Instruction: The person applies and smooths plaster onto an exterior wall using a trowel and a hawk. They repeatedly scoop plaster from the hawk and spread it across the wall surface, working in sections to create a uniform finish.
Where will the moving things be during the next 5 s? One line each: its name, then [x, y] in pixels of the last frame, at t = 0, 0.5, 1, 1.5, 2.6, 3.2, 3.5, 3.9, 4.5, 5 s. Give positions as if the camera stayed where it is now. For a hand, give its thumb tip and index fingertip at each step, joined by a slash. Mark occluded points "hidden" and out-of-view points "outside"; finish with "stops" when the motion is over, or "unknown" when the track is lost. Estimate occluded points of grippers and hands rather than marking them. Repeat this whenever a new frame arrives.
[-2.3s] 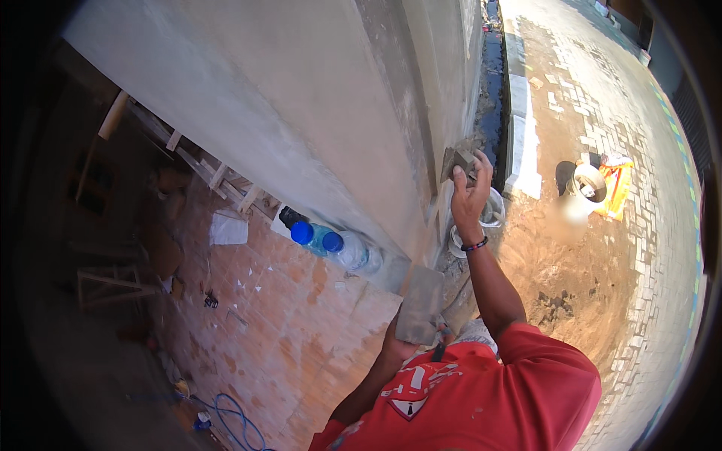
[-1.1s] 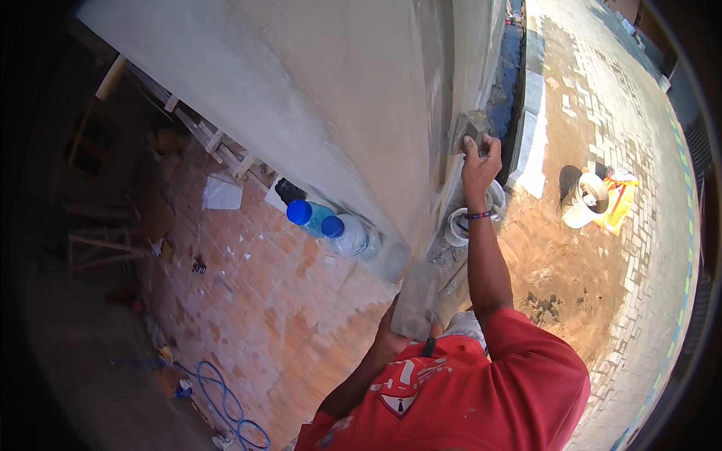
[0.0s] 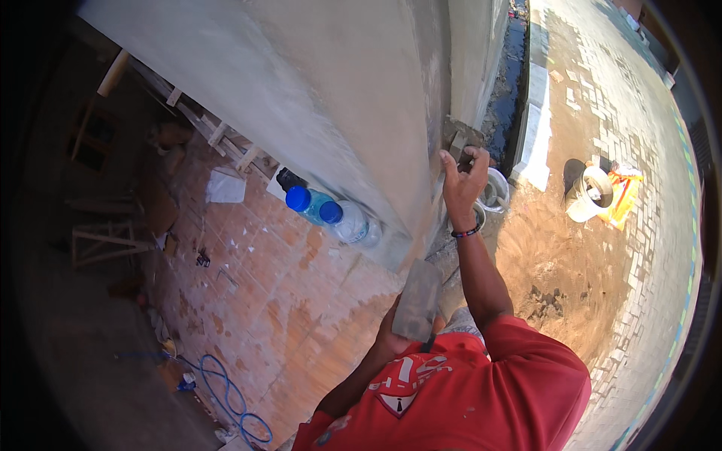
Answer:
small square plastering trowel: [463, 144] [462, 153] [478, 168] [480, 132] [482, 68] [478, 116] [467, 82] [468, 129] [471, 131] [458, 143]
long rectangular plastering float (hawk): [419, 300] [421, 299] [421, 297] [429, 291] [441, 280] [435, 284] [427, 288] [420, 291] [422, 293] [427, 299]
left hand: [406, 293]/[426, 291] [406, 293]/[426, 288] [409, 290]/[431, 289] [416, 290]/[432, 285] [425, 281]/[438, 273] [420, 285]/[436, 279] [413, 292]/[430, 287] [405, 292]/[423, 287] [406, 296]/[422, 288] [411, 297]/[427, 292]
right hand: [445, 154]/[467, 151] [445, 163]/[465, 159] [471, 171]/[482, 164] [476, 128]/[481, 124] [481, 66]/[487, 62] [473, 131]/[489, 130] [449, 104]/[473, 101] [452, 143]/[475, 138] [454, 143]/[476, 136] [446, 155]/[466, 145]

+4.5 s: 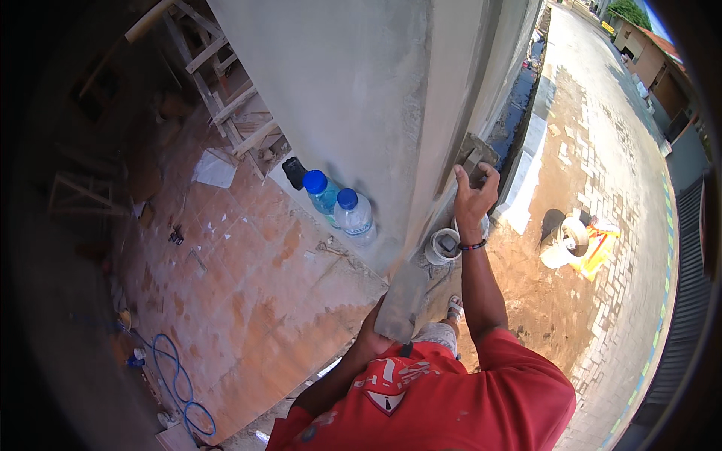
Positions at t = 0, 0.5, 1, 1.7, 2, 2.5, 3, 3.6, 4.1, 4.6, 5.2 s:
small square plastering trowel: [475, 158] [458, 169] [494, 194] [473, 164] [464, 160] [474, 136] [482, 183] [519, 185] [506, 248] [447, 244] [469, 228]
long rectangular plastering float (hawk): [402, 301] [406, 307] [401, 311] [401, 310] [419, 297] [443, 275] [434, 286] [456, 278] [457, 276] [456, 285] [446, 278]
left hand: [386, 301]/[402, 297] [392, 303]/[407, 300] [383, 309]/[401, 307] [389, 302]/[407, 298] [404, 293]/[424, 290] [428, 280]/[441, 276] [421, 293]/[428, 283] [439, 280]/[447, 271] [446, 282]/[454, 271] [452, 292]/[454, 283] [442, 286]/[445, 277]
right hand: [458, 166]/[479, 163] [446, 177]/[465, 171] [496, 189]/[502, 183] [473, 163]/[482, 158] [461, 162]/[469, 156] [468, 142]/[474, 134] [478, 184]/[478, 178] [530, 188]/[522, 168] [507, 246]/[502, 244] [454, 246]/[448, 243] [472, 227]/[465, 224]

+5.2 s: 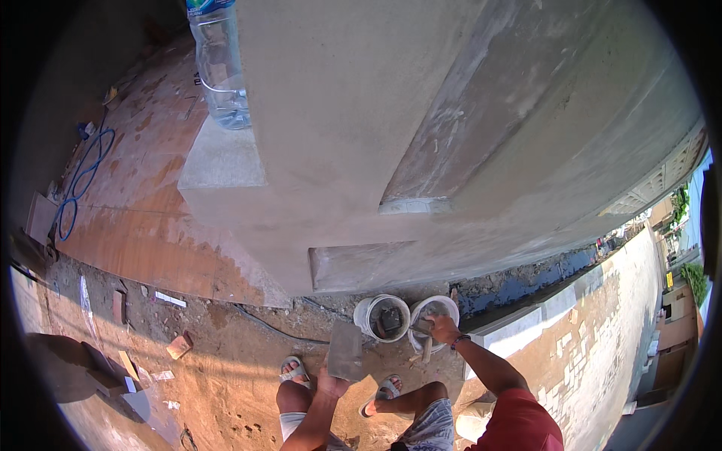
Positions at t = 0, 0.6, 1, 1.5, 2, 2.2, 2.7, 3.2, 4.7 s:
small square plastering trowel: [425, 325] [555, 234] [478, 211] [551, 152] hidden [628, 98] hidden hidden [547, 117]
long rectangular plastering float (hawk): [345, 351] [395, 349] [396, 341] [387, 343] [381, 343] [370, 344] [369, 346] [378, 343] [369, 368]
left hand: [332, 354]/[345, 348] [383, 357]/[386, 343] [382, 351]/[383, 337] [374, 352]/[377, 338] [368, 352]/[370, 337] [358, 351]/[361, 339] [356, 354]/[361, 344] [360, 350]/[369, 339] [355, 375]/[364, 365]
right hand: [431, 326]/[425, 316] [612, 242]/[569, 234] [517, 204]/[476, 204] [589, 118]/[550, 128] unknown

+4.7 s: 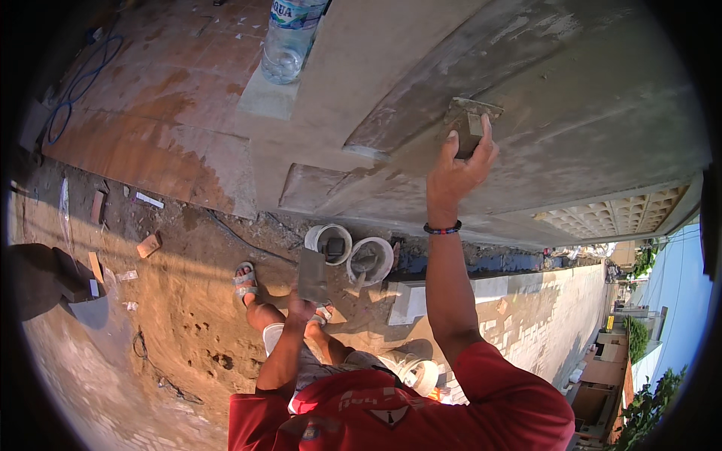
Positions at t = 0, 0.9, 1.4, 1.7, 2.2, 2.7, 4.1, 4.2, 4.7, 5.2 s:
small square plastering trowel: [470, 124] [444, 147] [424, 173] [440, 228] [406, 168] [517, 109] [607, 87] [589, 67] [535, 93] [499, 112]
long rectangular plastering float (hawk): [311, 275] [303, 276] [301, 276] [302, 273] [314, 268] [312, 255] [324, 255] [329, 252] [330, 251] [324, 257]
left hand: [299, 278]/[308, 272] [287, 278]/[299, 275] [286, 277]/[296, 273] [289, 275]/[300, 270] [299, 270]/[310, 263] [298, 258]/[308, 253] [311, 256]/[321, 251] [314, 253]/[325, 248] [315, 253]/[325, 248] [312, 258]/[321, 252]
right hand: [455, 142]/[486, 125] [430, 154]/[461, 148] [407, 177]/[432, 172] [438, 238]/[453, 221] [422, 177]/[407, 168] [537, 102]/[519, 95] [588, 104]/[614, 86] [577, 92]/[602, 73] [527, 113]/[554, 93] [485, 125]/[512, 108]

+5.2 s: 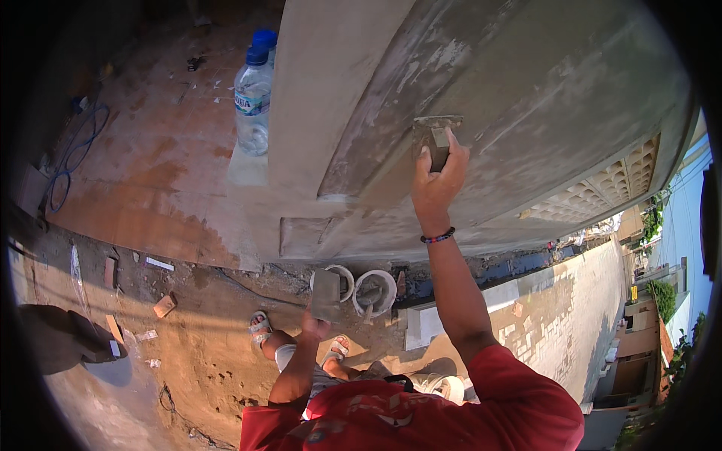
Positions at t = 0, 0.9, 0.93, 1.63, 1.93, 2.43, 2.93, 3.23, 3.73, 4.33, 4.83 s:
small square plastering trowel: [437, 139] [477, 122] [464, 120] [415, 206] [405, 179] [402, 180] [378, 182] [392, 252] [371, 217] [403, 167] [560, 43]
long rectangular plastering float (hawk): [326, 295] [309, 298] [308, 299] [304, 303] [301, 300] [290, 300] [287, 303] [292, 302] [317, 304] [304, 293] [313, 290]
left hand: [315, 298]/[322, 291] [298, 305]/[308, 299] [297, 305]/[308, 299] [291, 309]/[304, 303] [286, 304]/[299, 298] [277, 305]/[290, 299] [275, 307]/[288, 303] [275, 306]/[290, 300] [301, 306]/[314, 300] [290, 295]/[303, 290] [298, 287]/[313, 281]
right hand: [427, 154]/[447, 132] [455, 140]/[480, 127] [444, 138]/[469, 124] [407, 206]/[423, 201] [392, 187]/[413, 180] [389, 186]/[410, 180] [377, 194]/[396, 188] [386, 253]/[399, 246] [383, 223]/[370, 211] [406, 185]/[408, 181] [575, 15]/[548, 12]

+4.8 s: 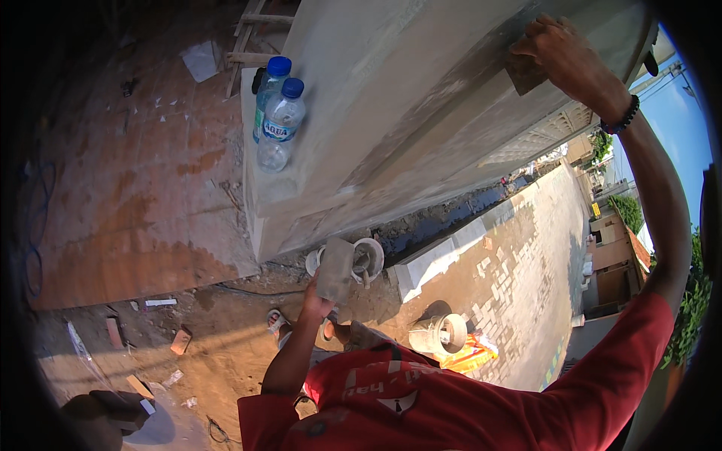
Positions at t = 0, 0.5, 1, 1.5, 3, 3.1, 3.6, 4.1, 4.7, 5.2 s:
small square plastering trowel: [527, 68] [495, 132] [464, 139] [425, 155] [504, 205] [513, 203] [488, 214] [573, 141] [569, 50] [570, 68]
long rectangular plastering float (hawk): [335, 271] [328, 264] [311, 263] [311, 262] [436, 172] [450, 162] [492, 168] [408, 203] [373, 239] [365, 239]
left hand: [322, 273]/[331, 263] [310, 265]/[322, 256] [292, 266]/[308, 261] [292, 262]/[308, 258] [414, 173]/[430, 171] [427, 164]/[442, 157] [478, 160]/[483, 135] [395, 203]/[415, 179] [363, 233]/[385, 216] [355, 233]/[380, 216]
right hand: [542, 49]/[520, 42] [499, 129]/[508, 115] [465, 139]/[473, 135] [428, 156]/[438, 152] [506, 216]/[508, 204] [513, 223]/[520, 207] [480, 232]/[501, 217] [545, 141]/[573, 146] [552, 48]/[574, 63] [545, 58]/[571, 79]

